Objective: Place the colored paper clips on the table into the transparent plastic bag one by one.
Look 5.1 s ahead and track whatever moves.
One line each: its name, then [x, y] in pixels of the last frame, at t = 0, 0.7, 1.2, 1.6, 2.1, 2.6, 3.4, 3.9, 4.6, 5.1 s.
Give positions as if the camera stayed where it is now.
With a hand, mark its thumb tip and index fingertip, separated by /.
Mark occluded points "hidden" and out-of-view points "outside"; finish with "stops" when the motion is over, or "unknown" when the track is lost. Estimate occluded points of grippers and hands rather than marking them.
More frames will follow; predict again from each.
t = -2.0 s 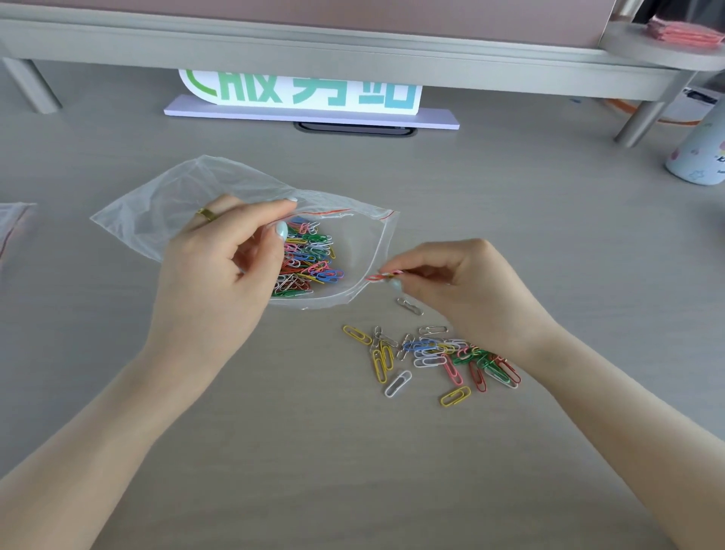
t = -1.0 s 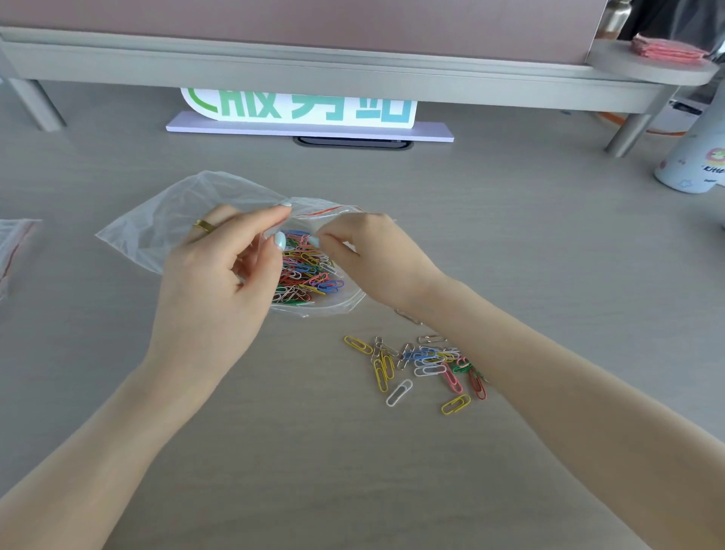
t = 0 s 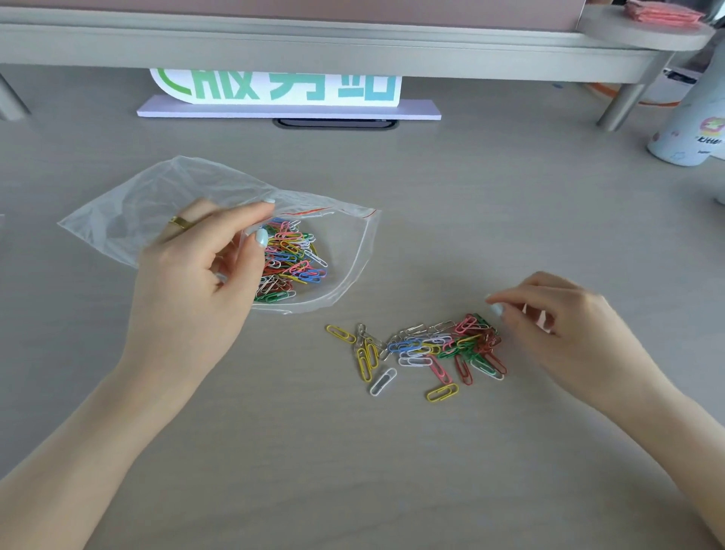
bunch of pink, yellow and white paper clips: [459, 332] [440, 341] [432, 349] [417, 349] [419, 315] [269, 244] [251, 234] hidden hidden hidden
bunch of blue, yellow and silver paper clips: hidden hidden hidden [381, 353] [381, 353] [381, 353] [381, 353] [381, 353] [407, 351] [410, 353]
left hand: [251, 232]/[270, 200] [255, 231]/[272, 201] [254, 229]/[272, 202] [254, 230]/[272, 203] [251, 229]/[269, 199] [230, 215]/[236, 158] [228, 211]/[231, 159] [230, 218]/[241, 170] [239, 224]/[253, 179] [243, 222]/[259, 183]
right hand: [496, 307]/[481, 310] [414, 382]/[413, 303] [424, 361]/[411, 348] [435, 342]/[434, 364] [426, 320]/[414, 325] [271, 254]/[273, 260] [253, 238]/[256, 253] [339, 325]/[316, 329] [408, 391]/[374, 317] [403, 367]/[384, 343]

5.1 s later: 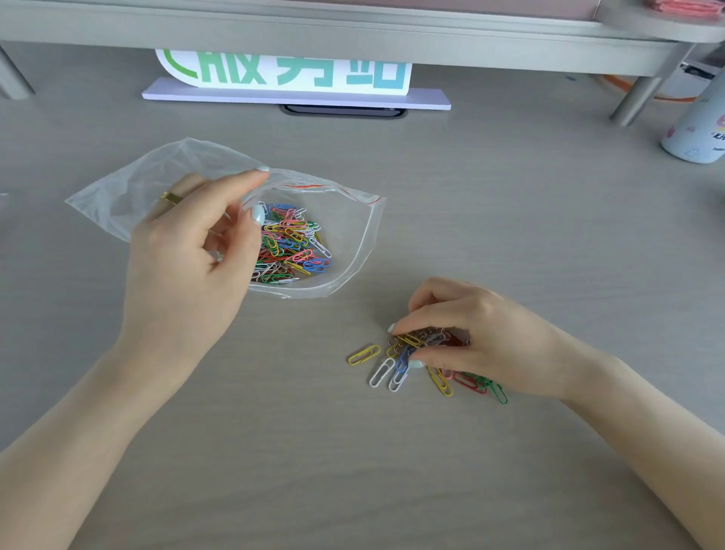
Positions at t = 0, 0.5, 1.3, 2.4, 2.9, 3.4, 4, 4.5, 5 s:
transparent zip bag with red seal: [231, 213] [231, 215] [230, 214] [218, 207] [220, 209] [224, 211] [230, 213] stops
bunch of blue, yellow and silver paper clips: [415, 342] [409, 343] [401, 348] [268, 208] hidden hidden hidden hidden hidden
bunch of green and red paper clips: [480, 383] [480, 383] [480, 383] [480, 383] [480, 383] [480, 383] [463, 368] [451, 359] [444, 345]
left hand: [248, 205]/[265, 166] [254, 208]/[271, 171] [249, 206]/[271, 175] [226, 195]/[245, 160] [232, 201]/[253, 167] [237, 200]/[256, 168] [250, 211]/[272, 184] stops
right hand: [407, 357]/[388, 333] [411, 336]/[401, 343] [409, 336]/[410, 345] [282, 207]/[266, 209] [290, 212]/[271, 216] [349, 311]/[335, 319] [433, 386]/[394, 342] [406, 388]/[390, 272] [440, 384]/[407, 276]

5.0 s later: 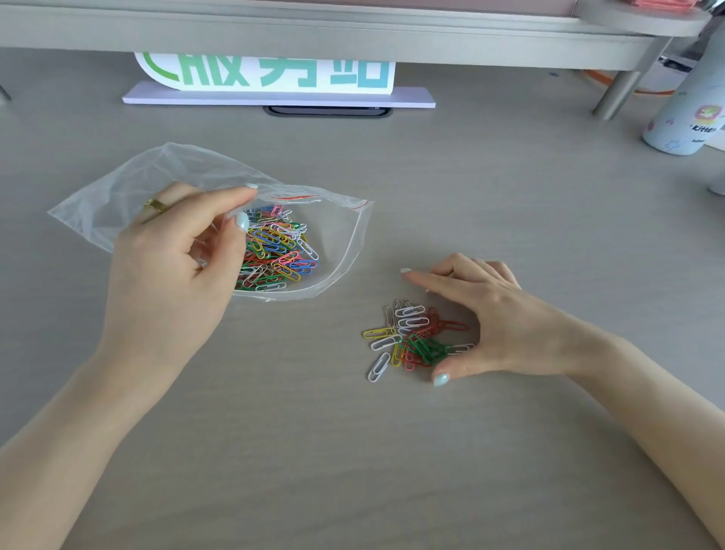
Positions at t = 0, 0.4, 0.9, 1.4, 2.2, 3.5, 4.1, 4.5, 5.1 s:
transparent zip bag with red seal: [215, 217] [214, 217] [214, 218] [211, 217] [192, 210] [209, 218] stops
bunch of green and red paper clips: [431, 342] [414, 327] [413, 330] [420, 324] [253, 215] hidden hidden hidden hidden
bunch of red, green and silver paper clips: hidden hidden hidden hidden hidden [416, 328] [402, 318] [398, 322] [391, 327]
left hand: [231, 216]/[252, 186] [231, 215]/[251, 183] [226, 207]/[248, 176] [225, 208]/[247, 177] [226, 196]/[229, 163] [247, 219]/[261, 195] stops
right hand: [427, 382]/[392, 274] [408, 344]/[391, 312] [414, 334]/[398, 335] [422, 328]/[406, 330] [249, 228]/[254, 254] [442, 342]/[430, 296] [419, 326]/[403, 311] [367, 389]/[368, 282] [374, 386]/[364, 291]

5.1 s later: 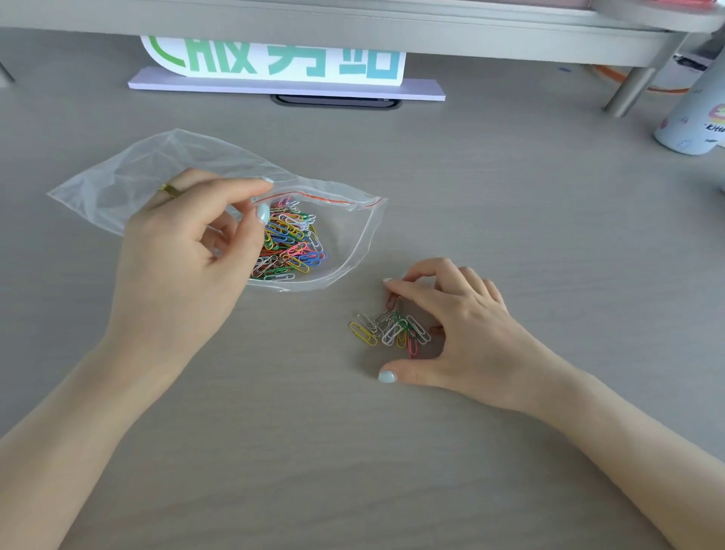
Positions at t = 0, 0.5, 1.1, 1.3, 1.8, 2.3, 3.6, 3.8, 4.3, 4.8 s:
transparent zip bag with red seal: [222, 206] [222, 207] [220, 206] [220, 206] [208, 204] [209, 202] [227, 206] stops
bunch of red, green and silver paper clips: [400, 321] [404, 327] [408, 332] [420, 325] [315, 227] hidden hidden hidden hidden hidden
dark red paper clip: hidden hidden hidden hidden [448, 336] [448, 336] [448, 336] [448, 336] [449, 331] [452, 316]
bunch of yellow, silver and white paper clips: hidden hidden hidden hidden [368, 338] [368, 338] [406, 333] [400, 334] stops
left hand: [254, 204]/[271, 180] [253, 206]/[270, 181] [252, 205]/[269, 179] [252, 202]/[270, 178] [241, 195]/[260, 170] [230, 192]/[247, 158] [247, 199]/[262, 176] stops
right hand: [383, 380]/[372, 284] [397, 336]/[386, 326] [404, 325]/[398, 330] [416, 323]/[410, 332] [319, 236]/[320, 250] [249, 222]/[268, 233] [426, 367]/[399, 315] [429, 361]/[400, 309] [453, 344]/[434, 325] [459, 319]/[464, 317]

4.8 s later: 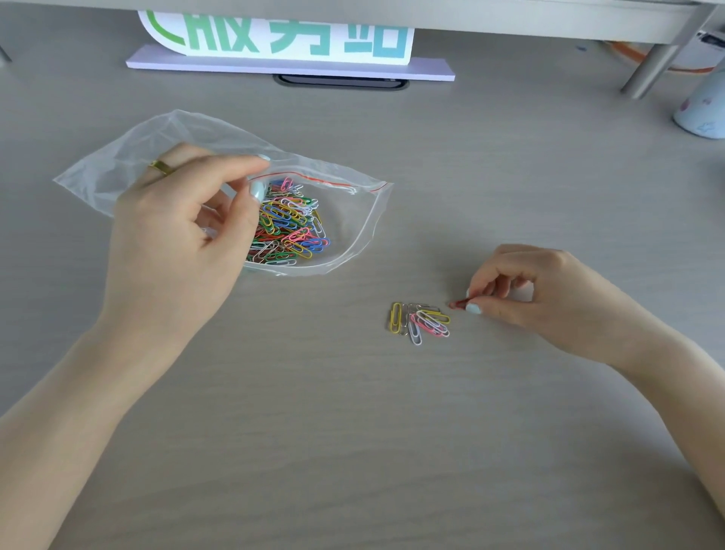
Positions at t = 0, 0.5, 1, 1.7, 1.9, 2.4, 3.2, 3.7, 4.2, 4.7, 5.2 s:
transparent zip bag with red seal: [227, 189] [226, 189] [226, 189] [225, 189] [223, 188] [220, 188] [194, 179] [197, 183] [209, 188] [214, 189] [216, 189]
dark red paper clip: [460, 304] [427, 302] hidden hidden hidden hidden hidden hidden hidden hidden hidden
bunch of pink, white and yellow paper clips: [432, 321] [432, 321] [435, 316] [430, 316] [427, 311] [433, 288] [280, 172] hidden hidden hidden hidden
left hand: [249, 181]/[267, 157] [250, 184]/[268, 158] [247, 181]/[265, 155] [251, 182]/[269, 158] [249, 180]/[267, 156] [243, 179]/[265, 151] [234, 172]/[239, 118] [237, 176]/[254, 140] [247, 185]/[267, 156] [252, 186]/[270, 162] [254, 191]/[274, 164]
right hand: [466, 307]/[472, 305] [397, 343]/[402, 287] [427, 322]/[411, 310] [481, 346]/[453, 340] [483, 341]/[442, 326] [444, 279]/[429, 294] [274, 169]/[269, 183] [308, 190]/[266, 169] [405, 334]/[371, 321] [401, 321]/[402, 321] [408, 307]/[409, 317]

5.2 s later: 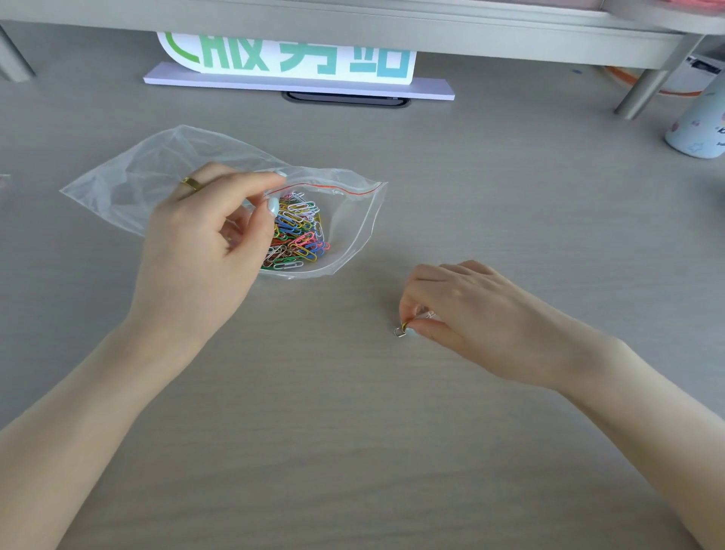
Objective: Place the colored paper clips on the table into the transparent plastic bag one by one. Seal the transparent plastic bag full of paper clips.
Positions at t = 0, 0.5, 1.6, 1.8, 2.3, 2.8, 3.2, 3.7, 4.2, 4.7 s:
transparent zip bag with red seal: [228, 197] [226, 196] [222, 197] [233, 176] [308, 82] [307, 175] [313, 182] [316, 198] [287, 210] [287, 212]
left hand: [262, 200]/[281, 176] [258, 200]/[279, 173] [264, 304]/[266, 218] [243, 222]/[263, 183] outside [218, 241]/[286, 215] [216, 247]/[281, 228] [294, 220]/[298, 184] [363, 273]/[351, 295] [364, 282]/[357, 298]
right hand: [405, 312]/[406, 322] [411, 322]/[407, 327] [301, 200]/[302, 226] [343, 182]/[333, 170] [417, 61]/[401, 60] [403, 211]/[384, 202] [436, 225]/[422, 208] [425, 245]/[419, 255] [396, 276]/[391, 289] [393, 284]/[389, 294]

